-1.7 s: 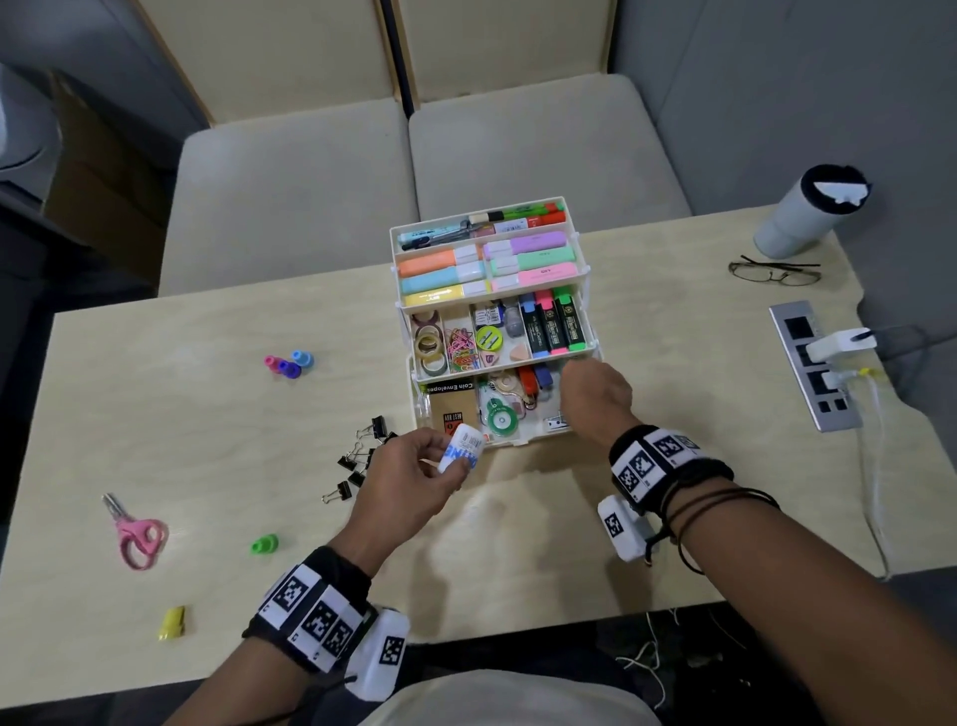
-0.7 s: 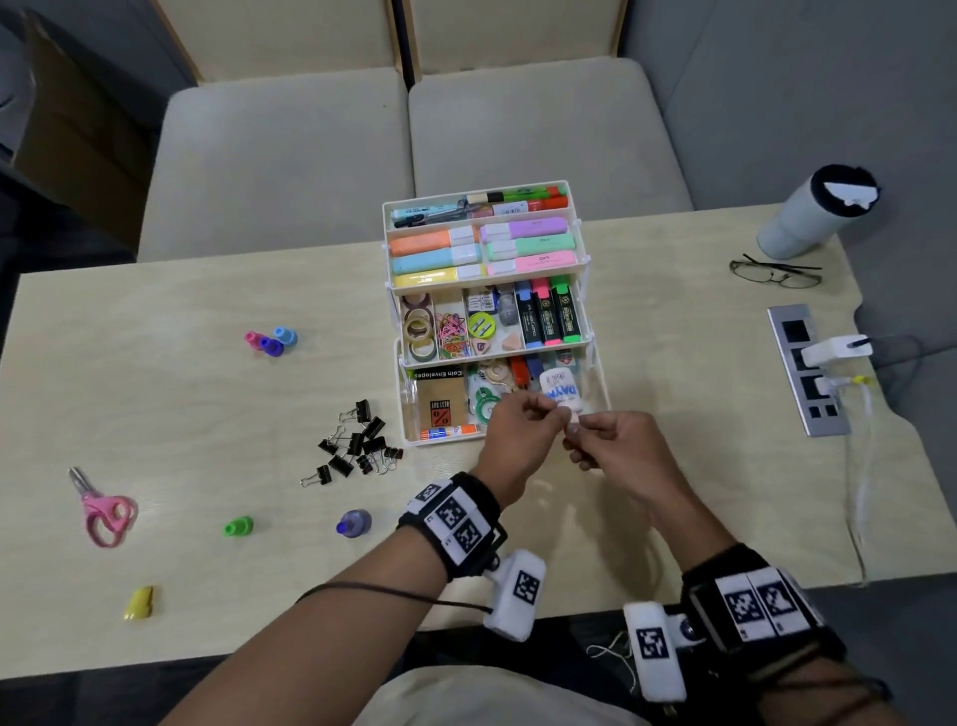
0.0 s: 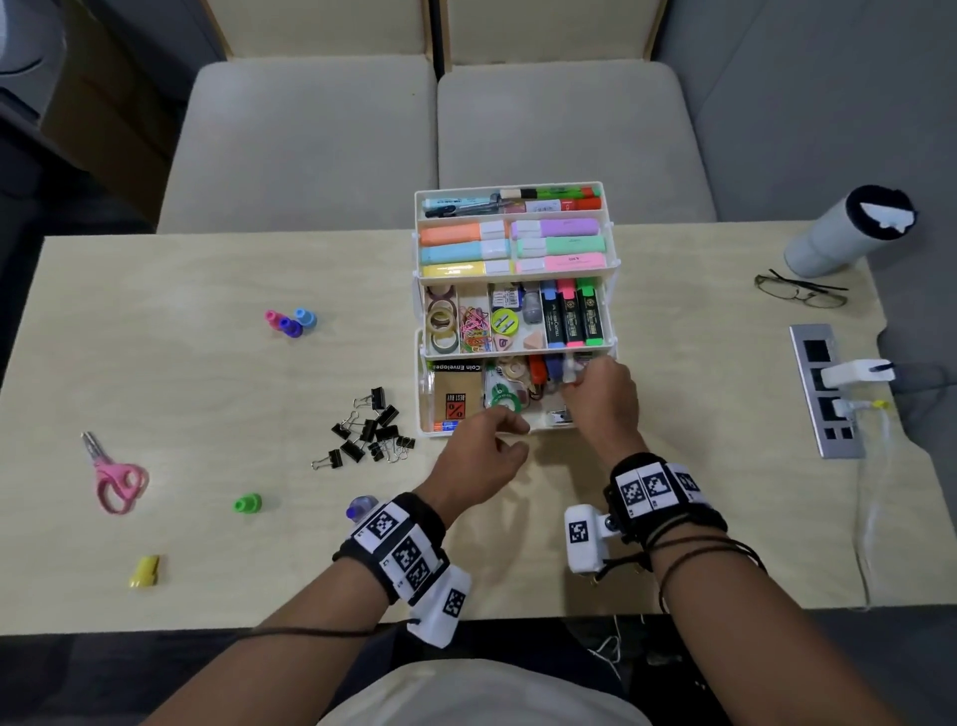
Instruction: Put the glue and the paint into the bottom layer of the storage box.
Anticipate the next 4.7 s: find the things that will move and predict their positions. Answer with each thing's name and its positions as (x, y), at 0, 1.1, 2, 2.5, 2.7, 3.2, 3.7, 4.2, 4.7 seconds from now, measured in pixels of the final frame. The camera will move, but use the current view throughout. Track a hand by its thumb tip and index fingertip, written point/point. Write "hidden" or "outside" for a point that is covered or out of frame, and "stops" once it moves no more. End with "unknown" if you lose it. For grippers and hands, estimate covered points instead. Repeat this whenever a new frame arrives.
white glue bottle with orange cap: (576, 367) hidden (590, 381) stops
yellow paint bottle: (145, 572) (145, 572) (153, 572) (158, 573) (156, 565) (153, 546) (149, 526) (188, 442) (223, 368)
green paint bottle: (248, 503) (248, 503) (248, 503) (248, 503) (248, 503) (248, 503) (241, 462) (282, 405) (321, 349)
light blue paint bottle: (305, 317) (305, 317) (305, 317) (305, 317) (305, 317) (305, 317) (305, 317) (304, 316) (299, 345)
clear glue bottle with purple cap: (360, 509) (360, 509) (343, 516) (335, 508) (328, 506) (271, 510) stops
left hand: (522, 442)/(526, 430) (316, 486)/(319, 481) (165, 587)/(181, 549) (171, 584)/(159, 556) (160, 585)/(158, 576) (140, 556)/(167, 571) (155, 515)/(168, 524) (170, 492)/(181, 499) (229, 374)/(233, 348)
right hand: (571, 385)/(579, 390) (527, 396)/(530, 402) (365, 525)/(345, 527) (345, 519)/(335, 516) (336, 519)/(328, 511) (253, 529)/(266, 493) (230, 467)/(226, 457) (308, 333)/(308, 305) (298, 348)/(305, 356)

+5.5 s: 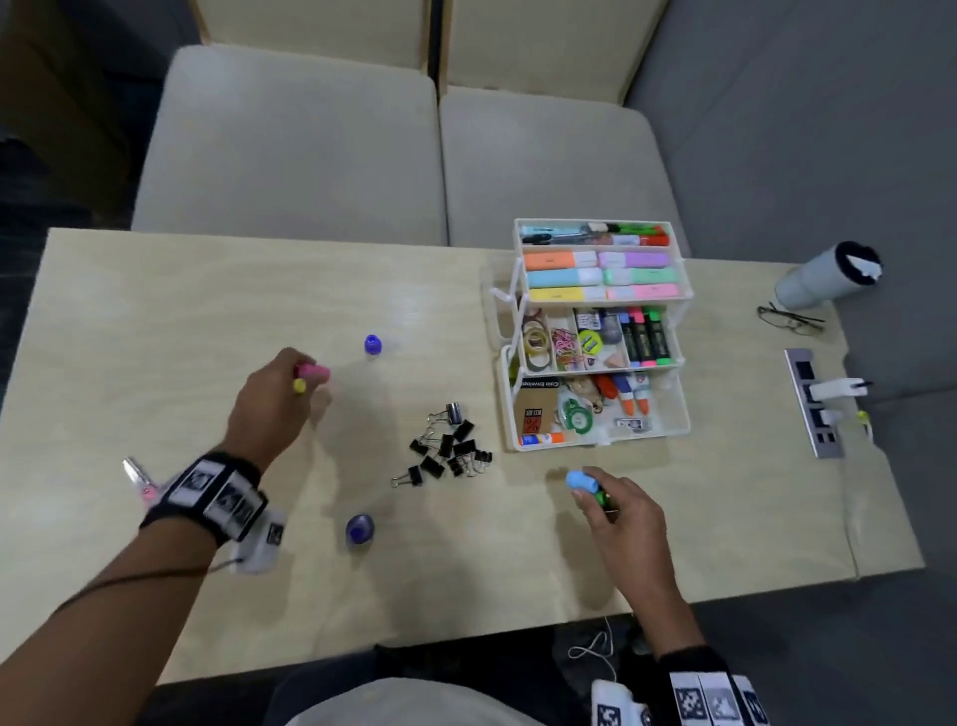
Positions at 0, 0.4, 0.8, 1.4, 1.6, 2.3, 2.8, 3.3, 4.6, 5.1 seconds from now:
yellow paint bottle: (299, 385) (352, 482) (520, 438) (527, 427) (529, 423) (537, 410) stops
green paint bottle: (603, 497) (643, 420) (575, 415) (557, 418) (552, 419) hidden hidden (557, 423) stops
light blue paint bottle: (582, 481) (626, 408) (557, 413) (547, 421) (540, 428) stops
pink paint bottle: (314, 371) (385, 467) (548, 430) hidden hidden hidden (522, 431) stops
purple paint bottle: (372, 344) (372, 344) (372, 344) (372, 344) (372, 344) (372, 344) (381, 350) (378, 354) (532, 434) (532, 434)
clear glue bottle with purple cap: (359, 530) (359, 530) (359, 530) (359, 530) (359, 530) (359, 530) (359, 530) (359, 530) (363, 537) (444, 485)
left hand: (323, 383)/(311, 377) (396, 471)/(382, 471) (551, 429)/(541, 418) (522, 421)/(518, 419) (526, 425)/(521, 418) (553, 420)/(558, 403) (412, 358)/(417, 336) (389, 355)/(392, 355) (369, 552)/(374, 530) (436, 511)/(427, 492)
right hand: (580, 491)/(582, 470) (626, 419)/(627, 395) (566, 425)/(553, 403) (563, 428)/(562, 434) (554, 434)/(546, 422) (557, 417)/(554, 402) (556, 425)/(554, 424) (585, 428)/(581, 422) (452, 538)/(438, 526) (439, 505)/(435, 483)

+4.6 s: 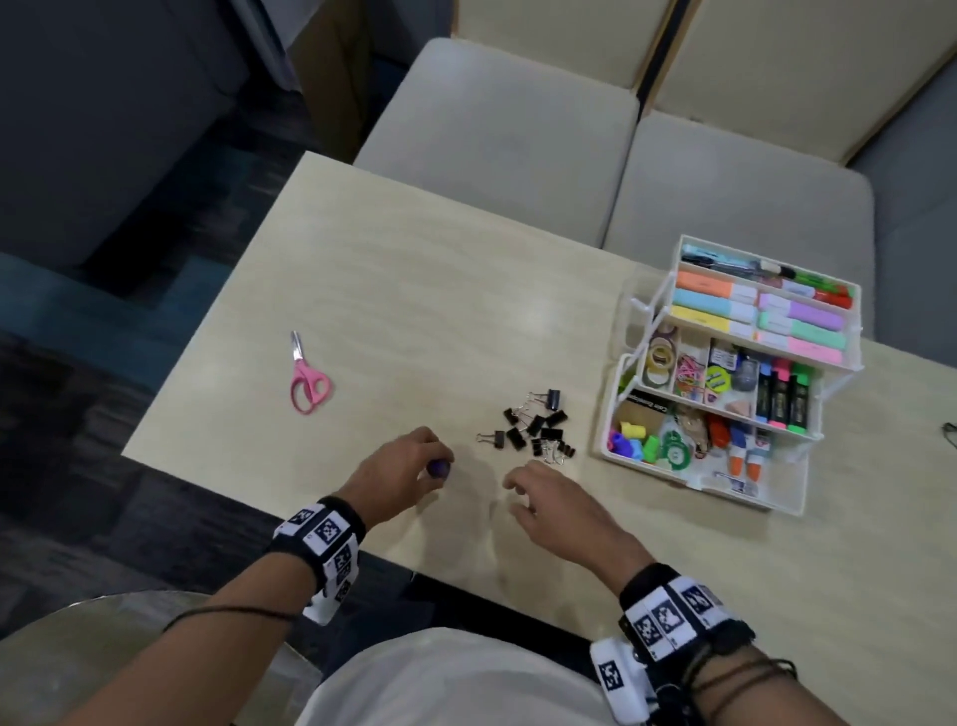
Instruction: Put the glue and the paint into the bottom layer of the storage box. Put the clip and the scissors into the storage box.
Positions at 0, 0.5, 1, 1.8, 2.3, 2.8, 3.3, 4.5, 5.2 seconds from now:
clear glue bottle with purple cap: (438, 469) (525, 450) (774, 476) (751, 471) stops
bunch of black binder clips: (535, 428) (535, 428) (535, 428) (535, 428) (535, 428) (516, 428) (505, 422) (727, 450) (717, 469)
left hand: (439, 482)/(450, 467) (511, 467)/(508, 449) (543, 479)/(552, 445) (516, 472)/(526, 439) (499, 475)/(494, 411) (495, 440)/(506, 424) (479, 426)/(475, 421) (730, 460)/(719, 456) (706, 481)/(713, 475)
right hand: (513, 502)/(505, 487) (515, 463)/(518, 445) (766, 488)/(768, 478) (768, 484)/(753, 475) (602, 466)/(595, 438) (530, 442)/(533, 406) (533, 422)/(526, 423) (711, 456)/(715, 447) (730, 492)/(733, 471)

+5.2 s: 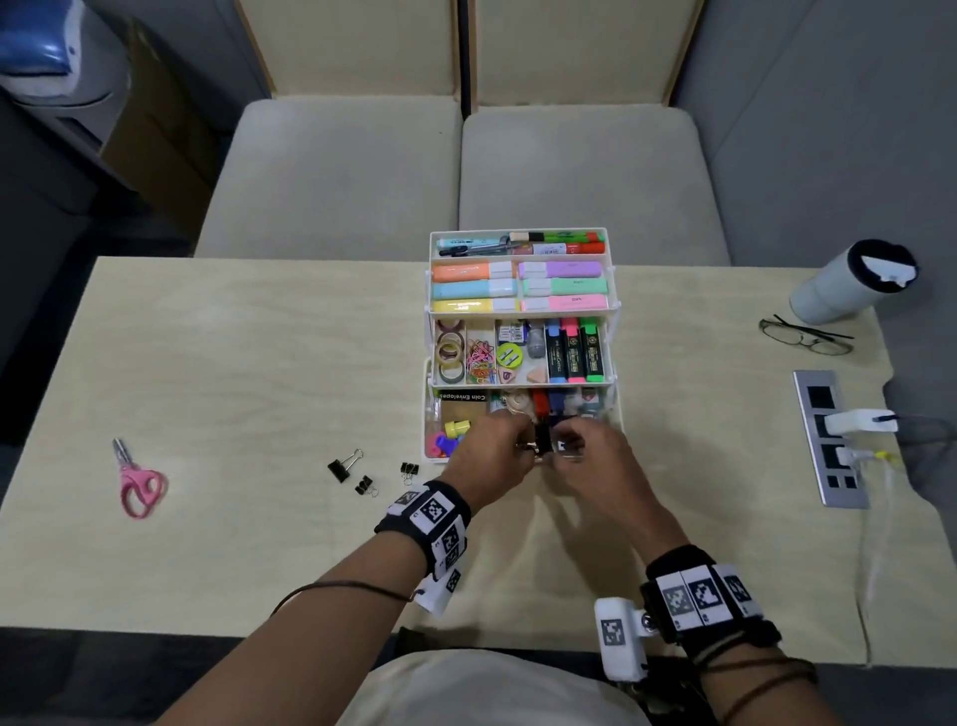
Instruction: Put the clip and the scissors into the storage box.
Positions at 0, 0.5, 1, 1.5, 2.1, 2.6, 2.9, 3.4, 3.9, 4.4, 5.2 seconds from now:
black binder clip: (341, 469) (338, 471) (336, 473) (327, 479) (389, 428) hidden hidden hidden hidden hidden hidden
small black binder clip: (365, 485) (365, 485) (365, 485) (364, 487) (447, 471) (555, 429) hidden hidden hidden hidden hidden
pink scissors: (138, 482) (138, 482) (138, 482) (138, 482) (138, 482) (138, 482) (138, 482) (138, 482) (149, 463) (263, 445) (524, 276)
left hand: (524, 456)/(529, 448) (354, 488)/(365, 461) (331, 494)/(337, 485) (330, 495)/(334, 480) (396, 444)/(394, 430) (515, 471)/(516, 449) (491, 476)/(493, 450) (227, 466)/(210, 447) (156, 478)/(134, 485) (243, 472)/(238, 452) (495, 280)/(502, 283)
right hand: (550, 458)/(550, 437) (429, 505)/(409, 488) (419, 493)/(402, 496) (357, 491)/(358, 485) (426, 476)/(429, 472) (539, 439)/(546, 428) (520, 443)/(526, 423) (346, 445)/(348, 438) (329, 482)/(313, 443) (343, 477)/(339, 453) (577, 368)/(566, 359)

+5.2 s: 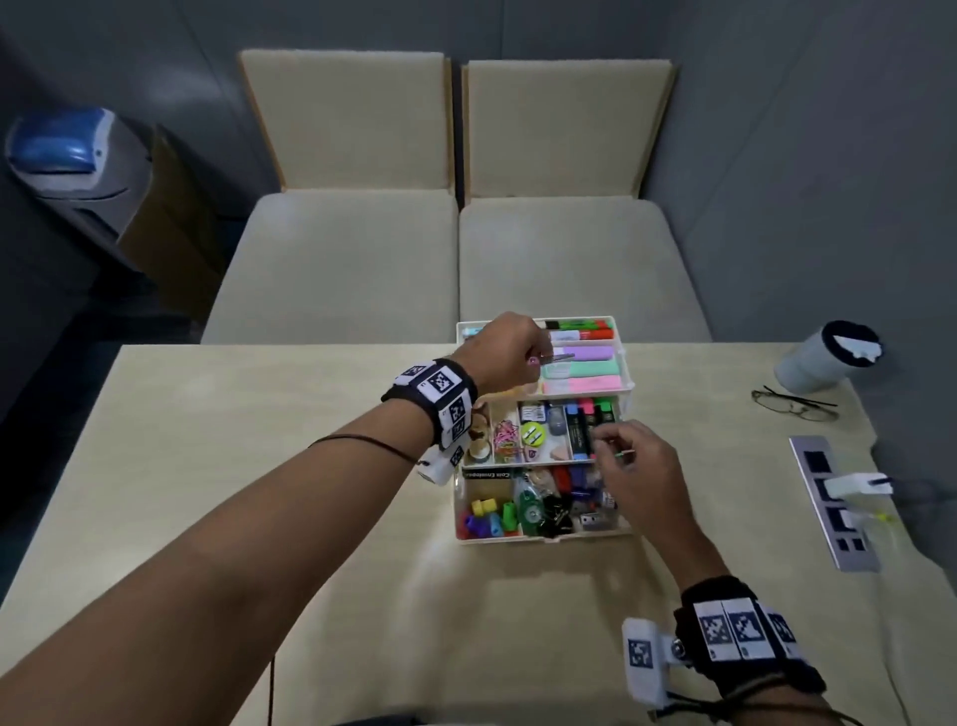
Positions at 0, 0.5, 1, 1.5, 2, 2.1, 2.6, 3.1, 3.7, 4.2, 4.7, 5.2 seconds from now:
pink scissors: (541, 359) (525, 472) stops
white tiered storage box with clear lid: (543, 430) (543, 430) (543, 430) (545, 430) (552, 452) (553, 458) (557, 482) (550, 492) (490, 444) (446, 413) (436, 403) (409, 399)
left hand: (523, 368)/(531, 371) (511, 303)/(504, 302) (457, 364)/(454, 372) (463, 347)/(461, 340) (459, 386)/(464, 351) (462, 419)/(469, 373) (474, 522)/(475, 463) (450, 554)/(471, 514) (483, 495)/(396, 469) (456, 459)/(429, 470) (417, 453)/(434, 457) (345, 405)/(310, 394)
right hand: (603, 447)/(593, 439) (636, 383)/(634, 375) (627, 377)/(628, 372) (636, 391)/(636, 388) (643, 478)/(644, 474) (642, 488)/(644, 486) (644, 509)/(639, 506) (635, 511)/(627, 513) (561, 460)/(558, 477) (510, 429)/(527, 438) (499, 421)/(517, 428) (469, 417)/(490, 425)

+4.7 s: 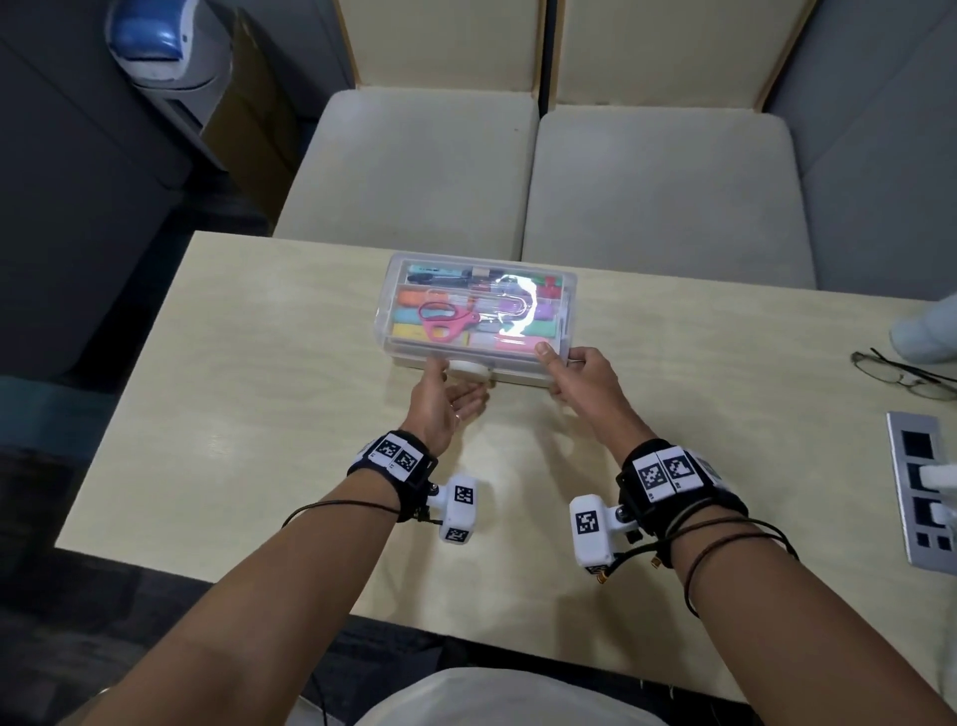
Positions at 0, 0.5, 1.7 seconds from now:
white tiered storage box with clear lid: (477, 317) (449, 309) (435, 280)
left hand: (451, 365)/(469, 373) (382, 306)/(352, 292) (373, 275)/(352, 268)
right hand: (540, 342)/(560, 355) (508, 334)/(531, 348) (502, 300)/(513, 323)

